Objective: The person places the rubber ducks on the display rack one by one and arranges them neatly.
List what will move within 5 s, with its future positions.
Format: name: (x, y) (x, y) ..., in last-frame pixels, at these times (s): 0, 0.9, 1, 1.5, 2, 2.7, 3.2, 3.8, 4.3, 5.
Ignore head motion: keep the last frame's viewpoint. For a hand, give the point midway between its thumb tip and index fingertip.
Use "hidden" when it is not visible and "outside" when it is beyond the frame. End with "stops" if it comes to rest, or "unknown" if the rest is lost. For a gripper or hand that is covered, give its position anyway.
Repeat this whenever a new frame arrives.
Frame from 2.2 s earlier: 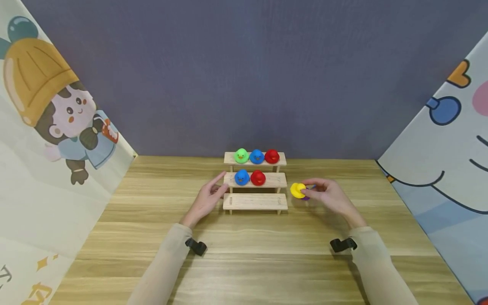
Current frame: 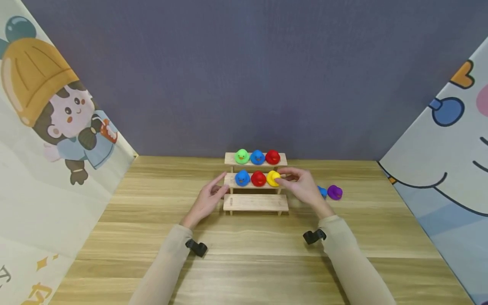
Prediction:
right hand: (279, 177) (282, 176) (284, 177) (296, 180) (311, 184) (332, 187) (342, 185) (344, 187) (341, 190) (340, 192)

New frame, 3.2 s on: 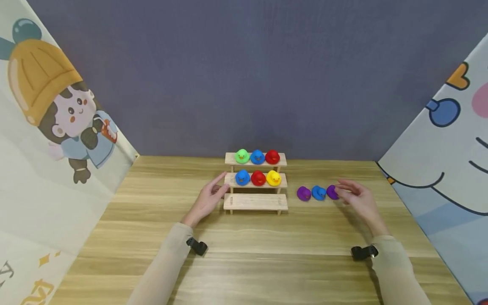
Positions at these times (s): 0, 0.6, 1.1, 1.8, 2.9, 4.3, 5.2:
purple rubber duck: (333, 192) (333, 192) (333, 193) (332, 193) (333, 189) (318, 193) (304, 201)
right hand: (341, 185) (343, 187) (340, 190) (339, 192) (340, 188) (327, 193) (310, 200)

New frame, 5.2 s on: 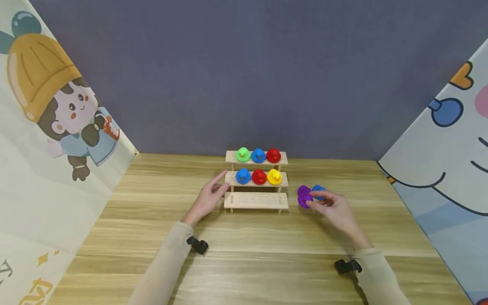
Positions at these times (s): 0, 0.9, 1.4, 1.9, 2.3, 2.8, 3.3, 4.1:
purple rubber duck: (305, 201) (284, 202) (275, 201) (267, 201) (257, 199) (248, 199) (245, 199) (244, 199)
right hand: (311, 199) (290, 202) (281, 201) (271, 200) (261, 200) (252, 199) (247, 199) (246, 199)

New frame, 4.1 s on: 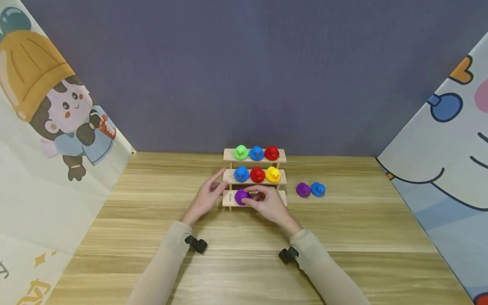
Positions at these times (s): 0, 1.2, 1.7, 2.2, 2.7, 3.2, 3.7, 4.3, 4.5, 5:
right hand: (244, 197) (266, 197) (289, 194) (309, 192) (321, 191) (329, 189) stops

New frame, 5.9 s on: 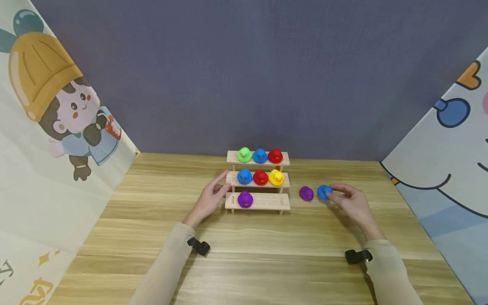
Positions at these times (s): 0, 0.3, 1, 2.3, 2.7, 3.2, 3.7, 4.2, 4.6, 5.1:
blue rubber duck: (325, 192) (324, 193) (321, 192) (303, 197) (295, 200) (287, 201) (275, 201) (266, 199) (261, 199) (262, 200)
right hand: (331, 190) (331, 190) (327, 190) (309, 195) (302, 199) (292, 201) (279, 201) (270, 200) (265, 201) (265, 201)

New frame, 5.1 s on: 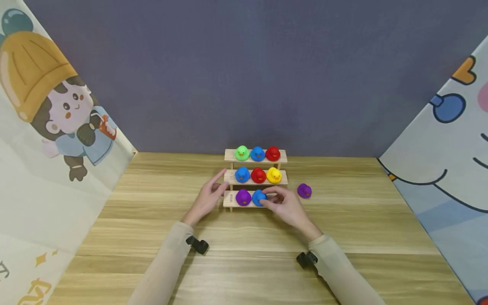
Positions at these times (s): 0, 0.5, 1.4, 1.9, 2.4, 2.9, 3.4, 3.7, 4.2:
right hand: (263, 199) (263, 199) (276, 195) (287, 193) (300, 189) (308, 187) (310, 190) stops

